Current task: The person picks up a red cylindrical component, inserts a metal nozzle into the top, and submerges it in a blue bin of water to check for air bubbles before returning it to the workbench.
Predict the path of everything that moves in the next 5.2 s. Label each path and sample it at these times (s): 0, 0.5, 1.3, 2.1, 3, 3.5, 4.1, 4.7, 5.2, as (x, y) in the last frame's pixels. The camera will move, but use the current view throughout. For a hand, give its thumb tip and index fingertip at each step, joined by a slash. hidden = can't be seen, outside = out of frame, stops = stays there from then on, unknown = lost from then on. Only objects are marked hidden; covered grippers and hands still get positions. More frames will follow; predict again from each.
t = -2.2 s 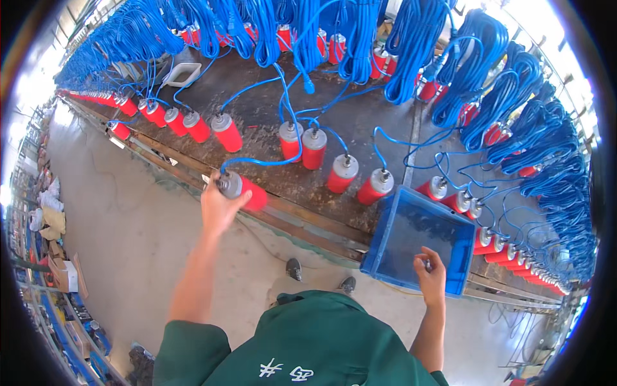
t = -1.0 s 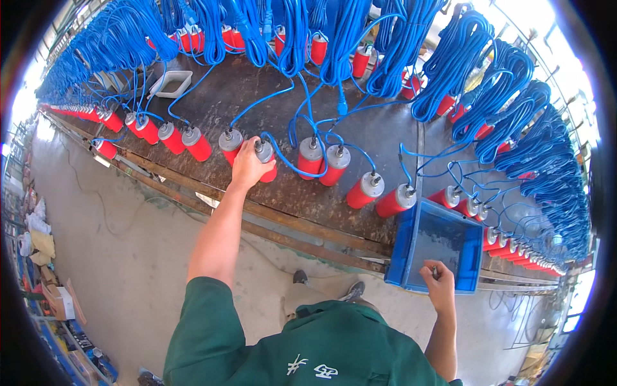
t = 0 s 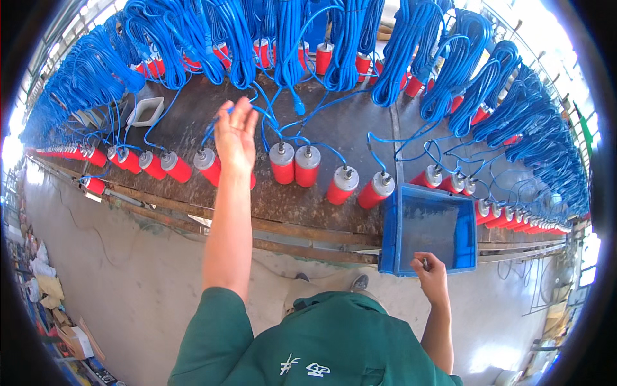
red cylinder with silver cap and blue cable: (282, 162) (281, 162) (291, 214) (388, 247) (387, 247) (386, 246) stops
metal nozzle with T-handle: (425, 263) (434, 272) (443, 267) (435, 253) (422, 238) (425, 240) (423, 242) (425, 241) (414, 242)
left hand: (221, 108)/(231, 100) (279, 162)/(266, 138) (292, 212)/(267, 202) (363, 232)/(359, 232) stops
right hand: (414, 259)/(416, 255) (424, 267)/(426, 264) (435, 263)/(436, 264) (439, 259)/(438, 251) (431, 242)/(427, 231) (436, 238)/(427, 235) (442, 228)/(425, 234) (436, 237)/(428, 241) (426, 239)/(420, 237)

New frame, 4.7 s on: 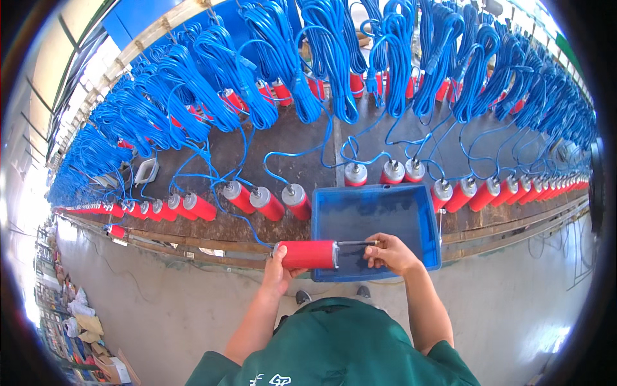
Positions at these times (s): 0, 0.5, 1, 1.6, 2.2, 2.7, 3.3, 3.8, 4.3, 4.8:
metal nozzle with T-handle: (358, 243) (354, 246) (353, 243) (355, 242) (352, 245) (352, 245) (353, 243) (345, 241) (339, 241) (355, 242)
air hose with metal chuck: (441, 224) (441, 224) (441, 224) (441, 224) (441, 224) (441, 224) (441, 224) (442, 213) (444, 225) (427, 250)
right hand: (368, 237)/(367, 242) (365, 240)/(364, 239) (362, 240)/(364, 246) (367, 236)/(361, 242) (364, 241)/(363, 231) (356, 246)/(363, 242) (367, 230)/(366, 245) (438, 211)/(441, 212) (438, 234)/(444, 233) (430, 231)/(425, 231)

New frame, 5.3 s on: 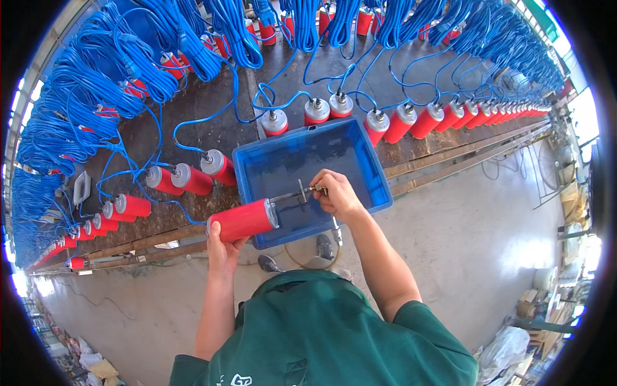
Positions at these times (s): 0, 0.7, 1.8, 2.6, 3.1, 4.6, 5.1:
red cylinder with silver cap and blue cable: (243, 221) (244, 219) (290, 192) stops
metal nozzle with T-handle: (294, 194) (295, 192) (332, 188) (335, 200) stops
air hose with metal chuck: (330, 207) (332, 207) (388, 171) (382, 155) stops
left hand: (213, 218)/(227, 209) (214, 217)/(229, 210) (276, 195)/(273, 196) (288, 215)/(284, 216) (287, 216)/(284, 220) stops
right hand: (321, 179)/(313, 181) (319, 179)/(314, 177) (384, 145)/(392, 141) (381, 155)/(382, 151) (370, 172)/(375, 153) (369, 173)/(373, 155) unknown

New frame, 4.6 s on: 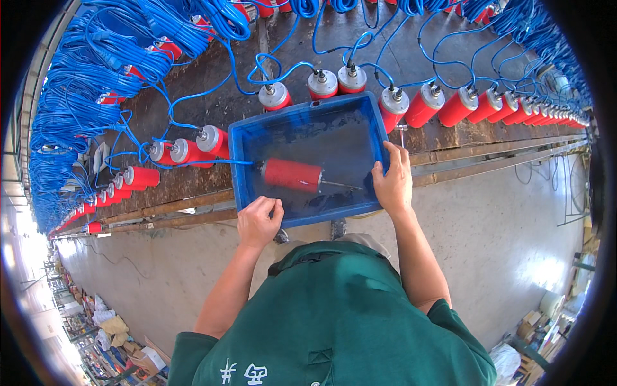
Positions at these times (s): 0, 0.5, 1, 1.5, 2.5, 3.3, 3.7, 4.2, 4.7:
red cylinder with silver cap and blue cable: (291, 176) (291, 176) (291, 176) (291, 176) (292, 176) (293, 176) (268, 185) (237, 194) (248, 197)
metal nozzle with T-handle: (340, 185) (340, 185) (340, 185) (340, 185) (339, 185) (324, 184) (318, 184) (287, 183) (303, 175)
left hand: (279, 198)/(275, 204) (280, 198)/(275, 204) (279, 198)/(275, 203) (280, 199)/(276, 202) (289, 192)/(294, 168) (281, 187)/(302, 157) (257, 201)/(277, 162) (232, 210)/(243, 170) (247, 213)/(250, 170)

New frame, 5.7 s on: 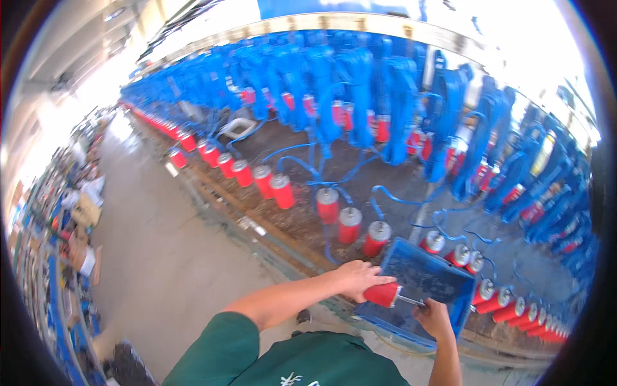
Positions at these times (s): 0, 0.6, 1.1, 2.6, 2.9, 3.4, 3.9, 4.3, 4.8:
red cylinder with silver cap and blue cable: (378, 292) (371, 287) (368, 289) hidden (370, 290) (369, 284) (326, 253) (296, 210) (298, 207)
metal nozzle with T-handle: (413, 301) (405, 300) (403, 302) (401, 293) (394, 296) (398, 299) (424, 311) (426, 327) (411, 322)
right hand: (416, 309)/(421, 306) (413, 307)/(417, 288) (416, 305)/(411, 299) (399, 304)/(407, 295) (379, 302)/(391, 280) (379, 302)/(391, 284) (407, 306)/(425, 289) (414, 319)/(430, 307) (404, 315)/(415, 304)

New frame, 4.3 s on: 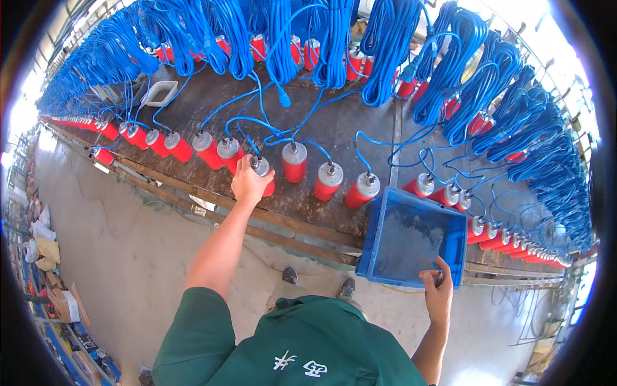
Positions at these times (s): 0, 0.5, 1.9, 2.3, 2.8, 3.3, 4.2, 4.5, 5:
red cylinder with silver cap and blue cable: (261, 175) (261, 170) (260, 162) stops
red cylinder with silver cap and blue cable: (294, 162) (294, 162) (297, 177) (300, 234) (358, 245) stops
metal nozzle with T-handle: (438, 278) (424, 277) (410, 284) (409, 275) (416, 277) (416, 255) (406, 245) stops
left hand: (275, 169)/(254, 153) (273, 161)/(250, 144) (306, 177)/(289, 156) (292, 228)/(273, 211) (341, 227)/(339, 227) (341, 222)/(345, 225) (337, 221)/(342, 224) (341, 222)/(346, 225) (343, 223)/(348, 226)
right hand: (426, 272)/(437, 256) (415, 271)/(422, 256) (408, 286)/(408, 284) (411, 281)/(411, 273) (425, 275)/(419, 275) (421, 261)/(417, 251) (418, 245)/(409, 240) (424, 247)/(418, 239) (421, 246)/(417, 251)

